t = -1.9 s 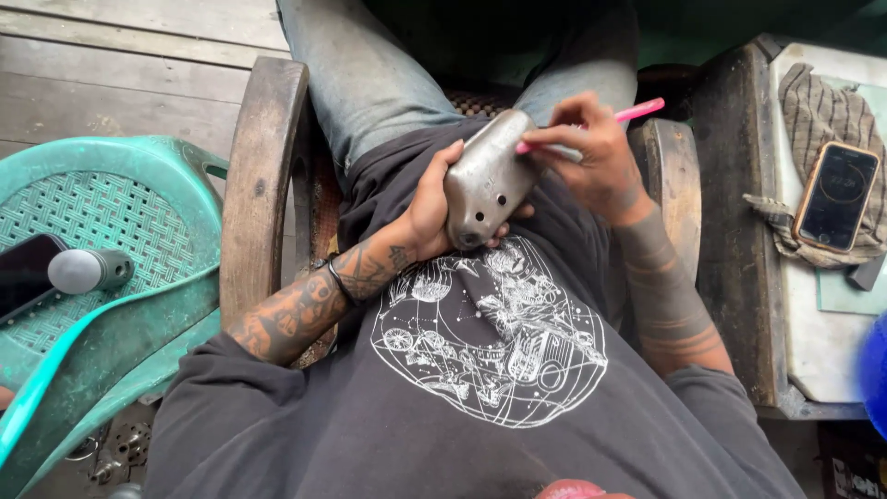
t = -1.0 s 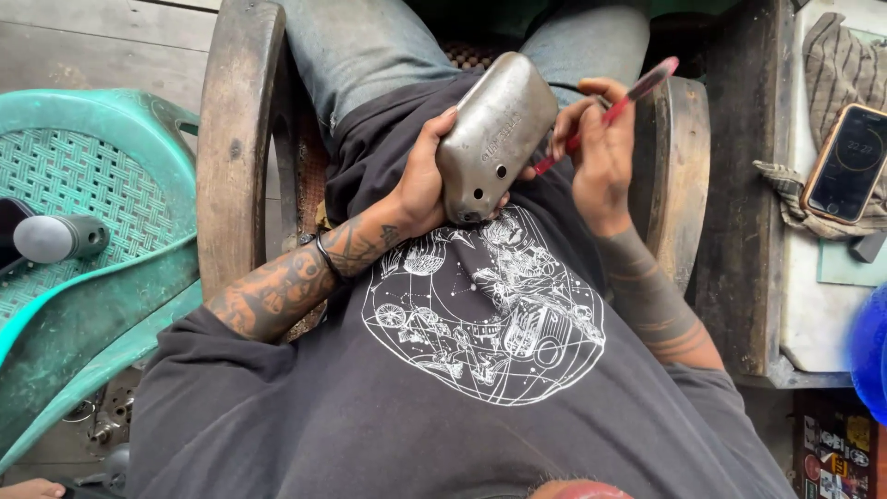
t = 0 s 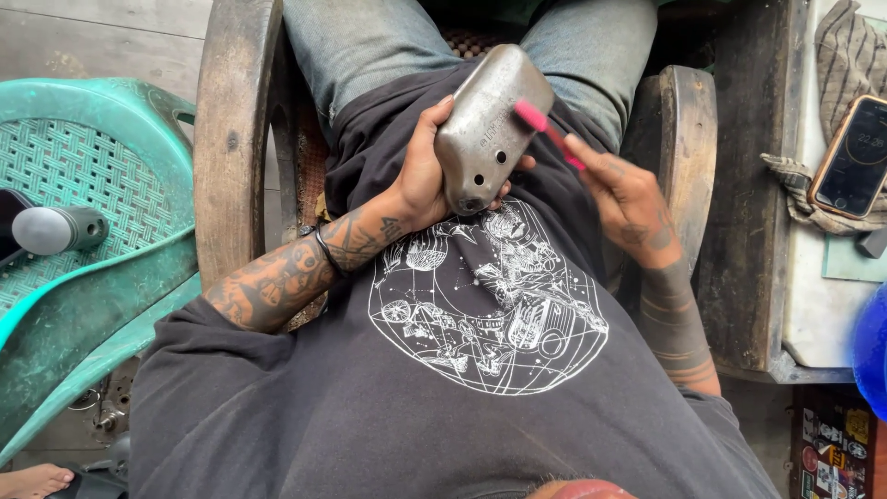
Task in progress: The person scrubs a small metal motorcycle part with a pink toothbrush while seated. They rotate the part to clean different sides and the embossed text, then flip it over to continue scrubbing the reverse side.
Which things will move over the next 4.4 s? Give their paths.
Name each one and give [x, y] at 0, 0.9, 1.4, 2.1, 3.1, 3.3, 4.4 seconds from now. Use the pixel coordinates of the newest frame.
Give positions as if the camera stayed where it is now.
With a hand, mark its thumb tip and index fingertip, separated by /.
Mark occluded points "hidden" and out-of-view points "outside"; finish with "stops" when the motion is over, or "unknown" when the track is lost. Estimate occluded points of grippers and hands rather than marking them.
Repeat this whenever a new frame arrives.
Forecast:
pink toothbrush: [567, 150] [573, 145] [553, 173] [543, 182] [548, 180] [545, 183] [550, 178]
left hand: [448, 93]/[517, 129] [459, 98]/[519, 131] [466, 95]/[513, 129] [462, 96]/[506, 137] [464, 100]/[508, 137] [462, 96]/[506, 137] [453, 100]/[515, 141]
right hand: [579, 170]/[561, 137] [588, 164]/[570, 132] [566, 189]/[544, 159] [558, 196]/[535, 170] [565, 193]/[540, 167] [565, 194]/[540, 169] [569, 196]/[550, 165]

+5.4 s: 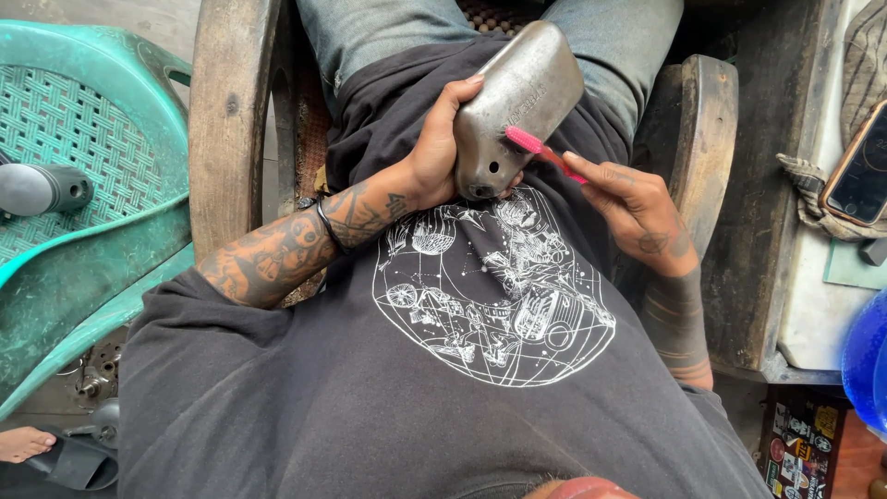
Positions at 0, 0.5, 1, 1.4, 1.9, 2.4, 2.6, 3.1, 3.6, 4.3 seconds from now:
pink toothbrush: [565, 166] [582, 148] [566, 165] [563, 167] [587, 139] [585, 143] [570, 158] [601, 128] [575, 157] [595, 138]
left hand: [477, 78]/[523, 122] [477, 76]/[547, 119] [477, 72]/[536, 138] [475, 72]/[537, 138] [478, 76]/[548, 112] [478, 77]/[546, 112] [478, 77]/[546, 130] [477, 76]/[546, 117] [480, 79]/[546, 128] [478, 78]/[544, 112]
right hand: [583, 187]/[568, 155] [600, 172]/[588, 139] [585, 185]/[570, 153] [580, 188]/[566, 154] [603, 166]/[594, 129] [602, 168]/[591, 131] [588, 179]/[575, 142] [615, 154]/[608, 119] [593, 177]/[581, 142] [612, 164]/[603, 127]

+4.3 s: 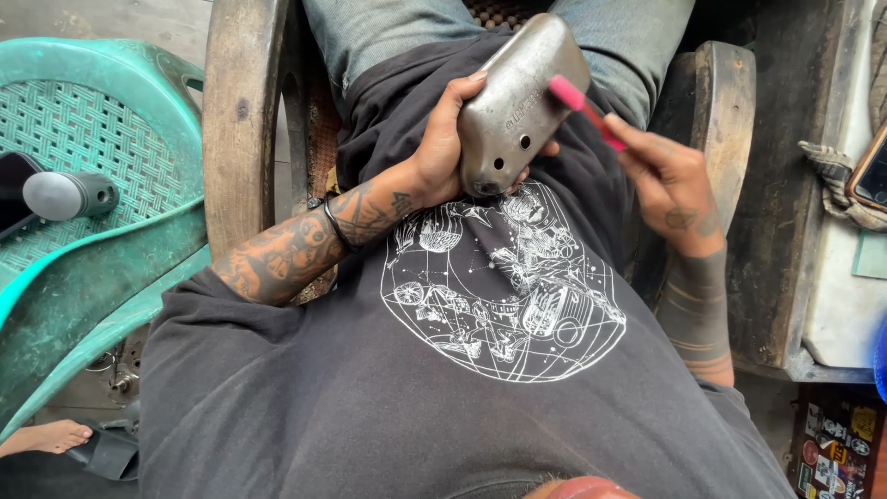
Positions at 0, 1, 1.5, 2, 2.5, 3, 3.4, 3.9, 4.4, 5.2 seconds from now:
pink toothbrush: [603, 129] [574, 156] [608, 121] [589, 135] [556, 166] [568, 157] [568, 156] [610, 116] [607, 118] [600, 127]
left hand: [480, 72]/[549, 104] [478, 68]/[544, 123] [481, 69]/[552, 103] [479, 72]/[548, 107] [478, 71]/[540, 120] [480, 73]/[544, 122] [481, 73]/[539, 113] [479, 68]/[551, 109] [479, 69]/[551, 110] [478, 71]/[550, 100]
right hand: [621, 155]/[611, 118] [593, 178]/[581, 142] [622, 149]/[615, 109] [609, 161]/[597, 124] [578, 188]/[561, 152] [587, 178]/[573, 142] [588, 178]/[574, 140] [625, 144]/[617, 103] [620, 147]/[615, 105] [613, 153]/[607, 114]

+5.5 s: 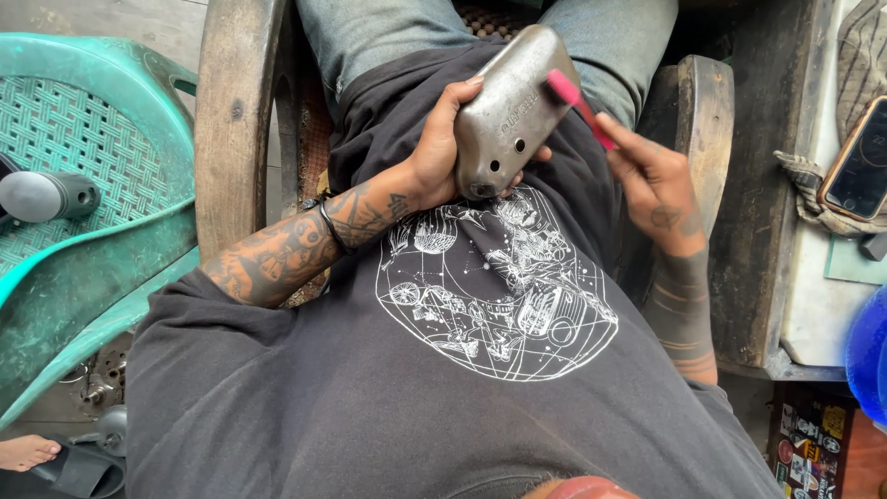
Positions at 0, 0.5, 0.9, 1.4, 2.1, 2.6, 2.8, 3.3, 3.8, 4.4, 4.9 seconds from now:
pink toothbrush: [596, 126] [582, 143] [596, 131] [563, 162] [593, 136] [567, 166] [581, 149] [587, 137] [560, 165] [597, 128] [586, 137]
left hand: [476, 76]/[545, 117] [473, 76]/[541, 117] [473, 75]/[543, 115] [473, 77]/[537, 132] [480, 79]/[549, 111] [478, 79]/[537, 121] [478, 78]/[548, 123] [476, 80]/[546, 112] [474, 81]/[535, 132] [476, 78]/[545, 117] [476, 82]/[544, 112]
right hand: [609, 153]/[603, 115] [596, 168]/[588, 130] [609, 157]/[603, 117] [582, 182]/[568, 147] [606, 162]/[599, 126] [586, 187]/[572, 153] [599, 169]/[587, 136] [601, 162]/[593, 124] [580, 187]/[564, 153] [611, 154]/[604, 116] [600, 163]/[594, 125]

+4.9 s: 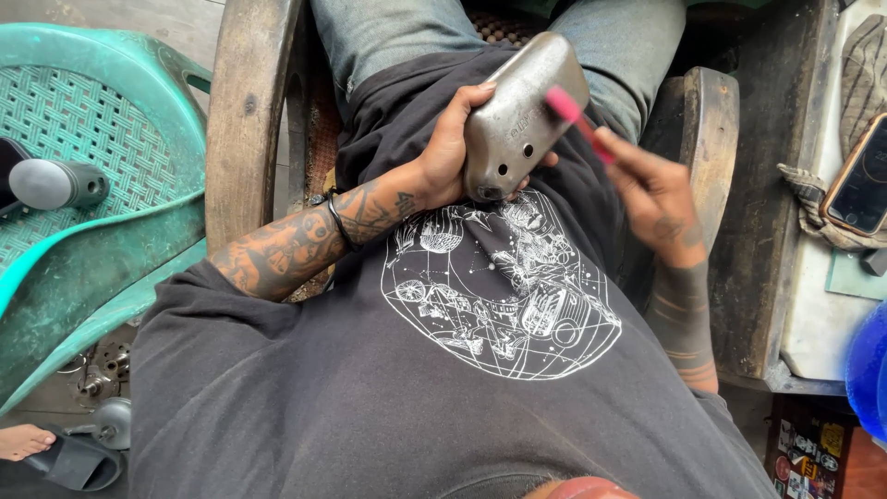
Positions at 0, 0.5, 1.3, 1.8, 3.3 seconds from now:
pink toothbrush: [595, 141] [565, 172] [568, 170] [561, 174] [579, 155]
left hand: [490, 83]/[554, 116] [490, 81]/[543, 141] [488, 81]/[544, 138] [488, 82]/[545, 131] [488, 83]/[555, 127]
right hand: [608, 168]/[603, 130] [581, 193]/[568, 159] [585, 192]/[573, 156] [579, 196]/[565, 161] [595, 178]/[587, 143]

